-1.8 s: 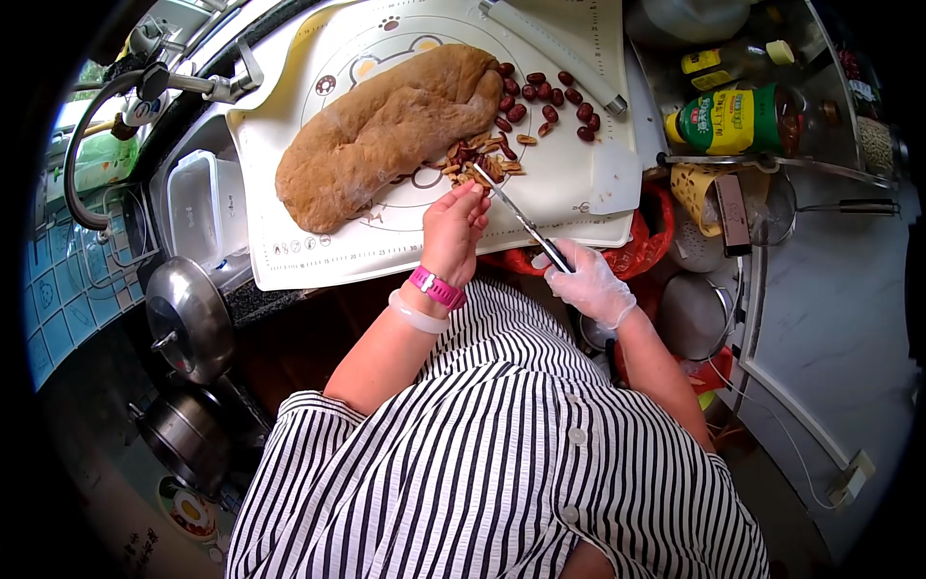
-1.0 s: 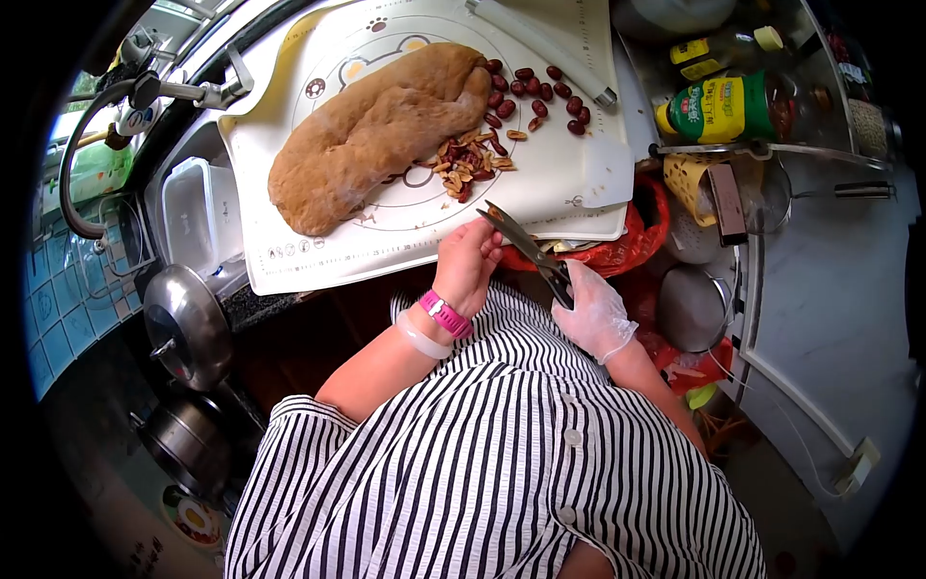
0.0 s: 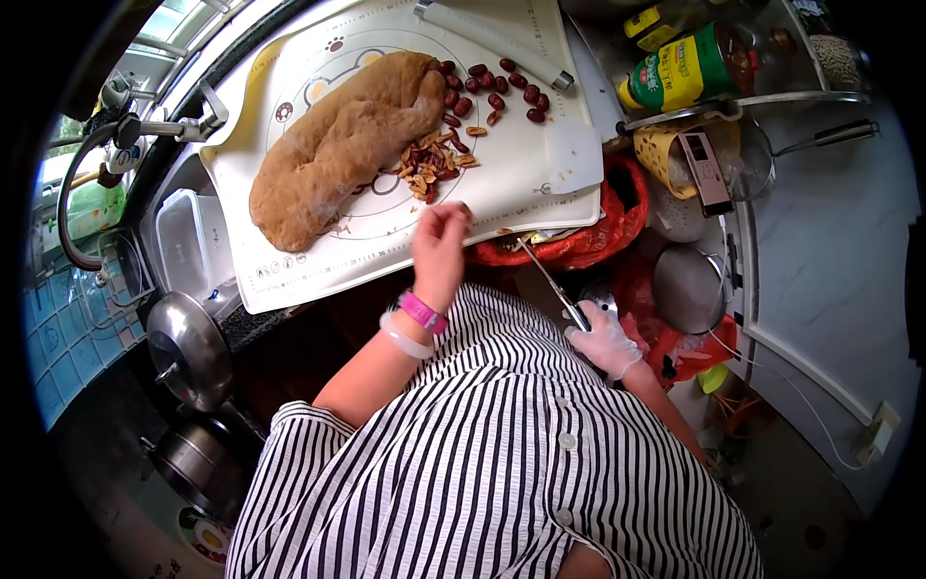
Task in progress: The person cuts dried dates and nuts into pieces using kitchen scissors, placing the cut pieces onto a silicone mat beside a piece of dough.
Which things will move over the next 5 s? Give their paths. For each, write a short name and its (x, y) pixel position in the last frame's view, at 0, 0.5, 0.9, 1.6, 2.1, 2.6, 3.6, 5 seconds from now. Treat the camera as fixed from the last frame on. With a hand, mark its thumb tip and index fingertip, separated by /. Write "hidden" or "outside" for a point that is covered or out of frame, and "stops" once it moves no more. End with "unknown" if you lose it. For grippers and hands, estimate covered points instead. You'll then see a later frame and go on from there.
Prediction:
black-handled kitchen scissors: (556, 287) (550, 286) (558, 272) (503, 216) (467, 218) stops
dried red date: (462, 107) (462, 109) (463, 111) (448, 163) (420, 180) stops
left hand: (459, 214)/(464, 209) (469, 127)/(470, 115) (464, 120)/(456, 110) (434, 165)/(445, 163) (411, 186)/(420, 180) (409, 187)/(414, 182) (409, 188)/(409, 179) (410, 189)/(404, 179)
right hand: (572, 330)/(580, 311) (567, 327)/(578, 302) (568, 321)/(568, 303) (515, 272)/(522, 243) (486, 267)/(498, 229) (489, 266)/(498, 237) (489, 279)/(484, 260) (494, 266)/(502, 235)

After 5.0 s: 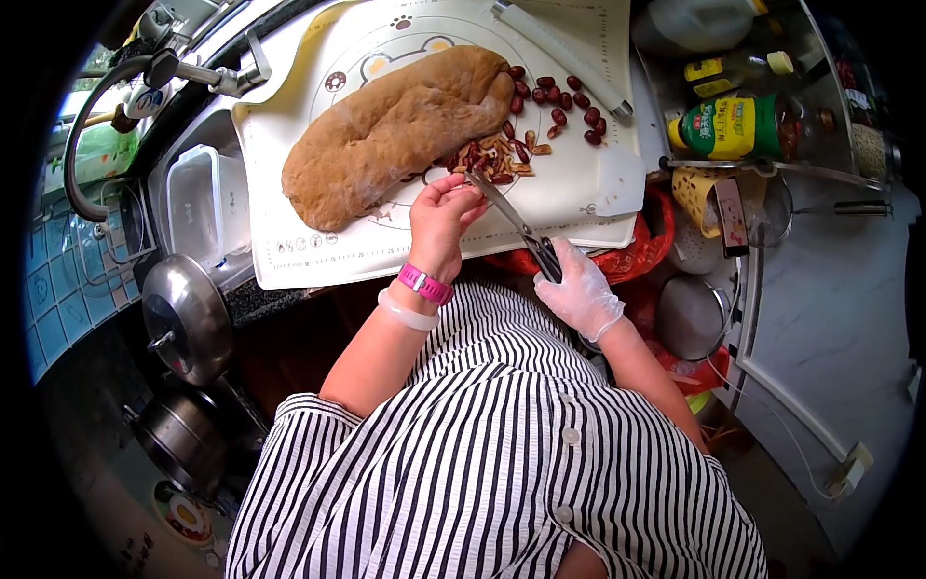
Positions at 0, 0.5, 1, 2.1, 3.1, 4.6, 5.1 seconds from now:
black-handled kitchen scissors: (524, 232) (549, 268) (563, 284) (576, 287) (587, 300) (589, 243) (540, 229)
dried red date: (472, 179) (504, 220) (527, 236) (541, 245) hidden hidden hidden
dried red date: (558, 116) (558, 116) (558, 116) (558, 116) (558, 116) (534, 167) (496, 184)
left hand: (473, 189)/(464, 177) (505, 229)/(505, 220) (522, 245)/(525, 234) (536, 253)/(545, 247) (519, 244)/(540, 230) (529, 163)/(538, 166) (494, 187)/(504, 184)
right hand: (542, 277)/(552, 249) (565, 316)/(580, 284) (575, 329)/(591, 305) (593, 328)/(608, 309) (600, 338)/(613, 310) (586, 292)/(602, 267) (558, 278)/(572, 247)

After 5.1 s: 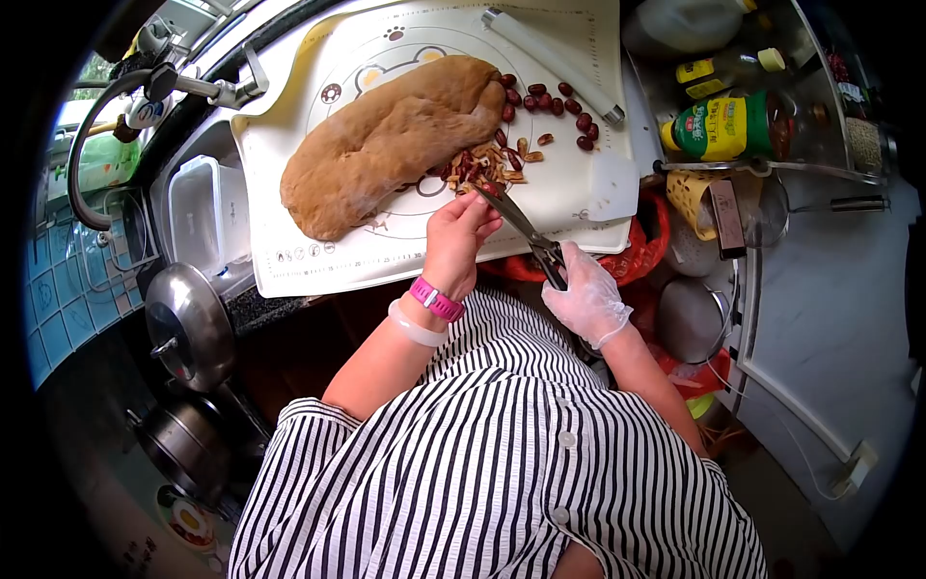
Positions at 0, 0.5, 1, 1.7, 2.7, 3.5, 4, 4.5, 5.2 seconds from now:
black-handled kitchen scissors: (532, 236) (514, 241) (518, 243) (509, 248) (532, 258) (559, 286) (577, 307) (582, 305) (555, 242)
dried red date: (488, 193) (469, 206) (466, 198) (466, 207) (481, 213) (519, 243) hidden hidden hidden
dried red date: (508, 111) (508, 111) (508, 111) (508, 111) (508, 111) (508, 111) (508, 111) (508, 111) (515, 186)
left hand: (485, 195)/(495, 192) (460, 206)/(467, 204) (460, 206)/(459, 191) (461, 211)/(447, 205) (479, 220)/(462, 214) (517, 252)/(506, 243) (543, 279)/(541, 274) (517, 142)/(519, 131) (509, 192)/(509, 180)
right hand: (550, 284)/(565, 253) (541, 285)/(552, 262) (536, 291)/(535, 273) (527, 299)/(520, 287) (548, 301)/(563, 270) (576, 328)/(590, 305) (592, 348)/(605, 330) (593, 344)/(606, 314) (564, 294)/(569, 265)

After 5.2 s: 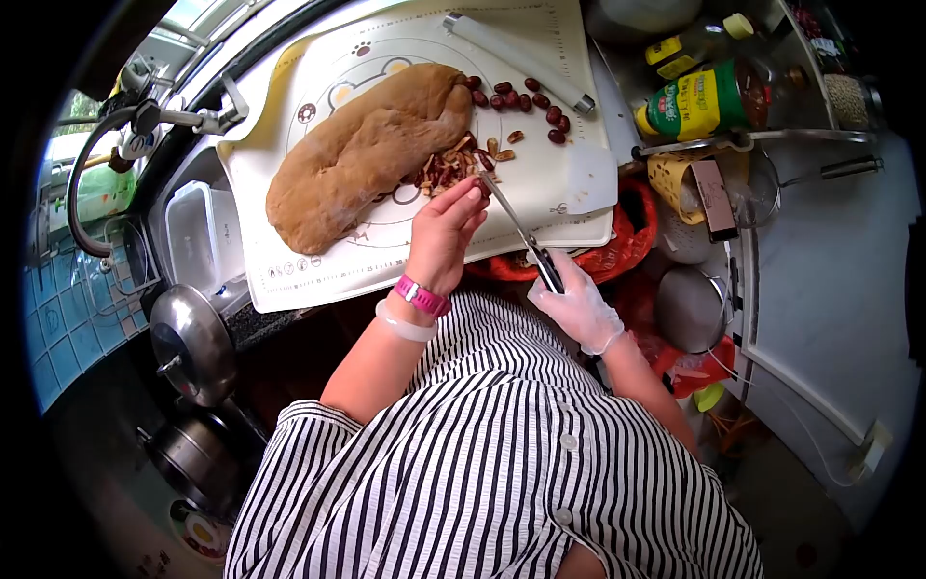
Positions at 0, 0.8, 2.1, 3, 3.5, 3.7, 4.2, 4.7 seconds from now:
black-handled kitchen scissors: (528, 237) (492, 235) (495, 238) (503, 246) (516, 261) (533, 276) (561, 300) (563, 299)
dried red date: (483, 185) (446, 196) (449, 195) (454, 205) (462, 216) (486, 231) hidden hidden
left hand: (474, 192)/(477, 180) (440, 196)/(444, 188) (445, 201)/(445, 193) (450, 208)/(437, 207) (460, 217)/(439, 215) (485, 235)/(465, 230) (519, 264)/(505, 255) (444, 202)/(453, 183)
right hand: (540, 289)/(545, 260) (514, 276)/(528, 257) (511, 284)/(513, 278) (522, 293)/(517, 283) (533, 302)/(545, 270) (549, 317)/(562, 291) (577, 339)/(587, 319) (579, 336)/(592, 312)

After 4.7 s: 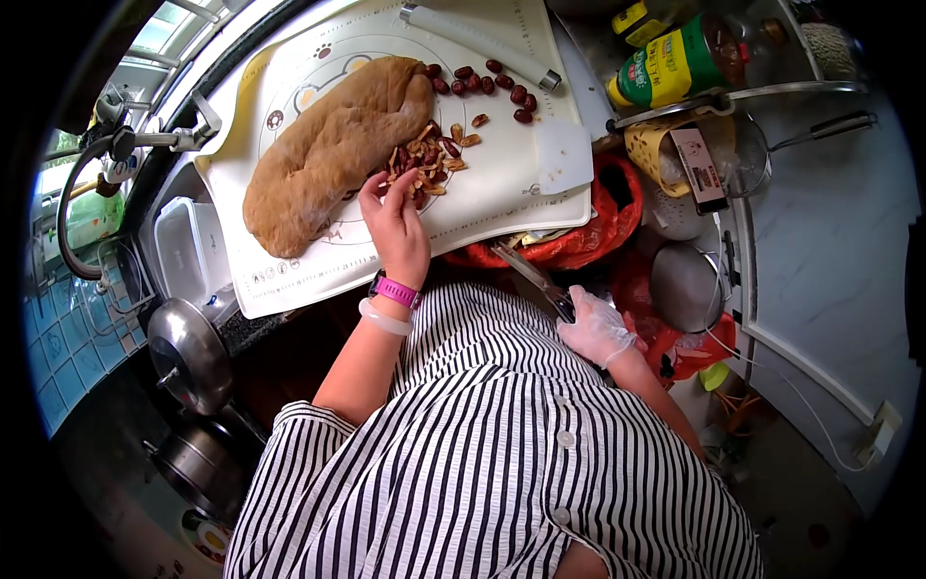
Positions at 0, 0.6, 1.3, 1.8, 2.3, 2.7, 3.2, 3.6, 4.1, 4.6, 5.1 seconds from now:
black-handled kitchen scissors: (544, 284) (559, 283) (564, 278) (486, 219) (457, 223) (456, 223) (459, 220) (463, 229) (454, 233) stops
dried red date: (440, 85) (440, 85) (444, 85) (433, 177) (411, 193) (411, 196) (408, 194) (413, 189) (411, 192) (409, 189) (405, 186)
left hand: (406, 194)/(413, 174) (480, 252)/(496, 231) (434, 91)/(437, 77) (420, 182)/(421, 176) (400, 195)/(400, 189) stops
right hand: (563, 322)/(576, 295) (581, 321)/(594, 296) (575, 325)/(585, 297) (502, 268)/(514, 235) (483, 268)/(492, 231) (482, 264)/(494, 237) (484, 257)/(497, 235) (481, 274)/(482, 261) (475, 281)/(468, 265) (472, 272)/(465, 251) (470, 272)/(463, 260)

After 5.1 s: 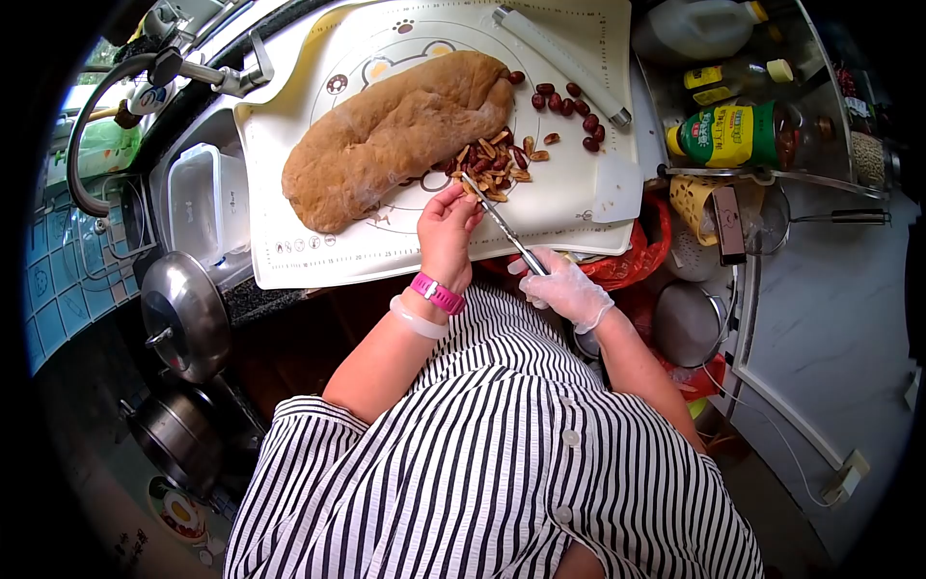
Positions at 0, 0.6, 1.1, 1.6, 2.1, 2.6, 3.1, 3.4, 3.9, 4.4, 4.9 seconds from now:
black-handled kitchen scissors: (512, 237) (521, 237) (540, 266) (568, 292) (580, 309) (585, 303) (586, 254) (542, 235) (527, 230) (528, 226) (524, 234)
dried red date: (469, 185) (470, 185) (496, 221) (537, 249) hidden hidden hidden hidden hidden hidden hidden
dried red date: (538, 101) (538, 101) (538, 101) (538, 101) (538, 101) (539, 102) (519, 157) (502, 180) (485, 189) stops
left hand: (470, 195)/(464, 184) (468, 195)/(459, 180) (495, 228)/(491, 218) (534, 259)/(535, 250) (497, 227)/(497, 214) (548, 114)/(537, 100) (522, 161)/(520, 151) (502, 190)/(506, 180) (480, 189)/(485, 185) (472, 187)/(473, 172) (480, 190)/(477, 178)
right hand: (525, 284)/(517, 270) (531, 280)/(541, 260) (558, 305)/(570, 280) (580, 333)/(594, 314) (588, 347)/(600, 323) (590, 344)/(600, 321) (585, 307)/(587, 288) (549, 282)/(558, 251) (541, 273)/(552, 255) (537, 277)/(540, 272) (536, 283)/(538, 269)

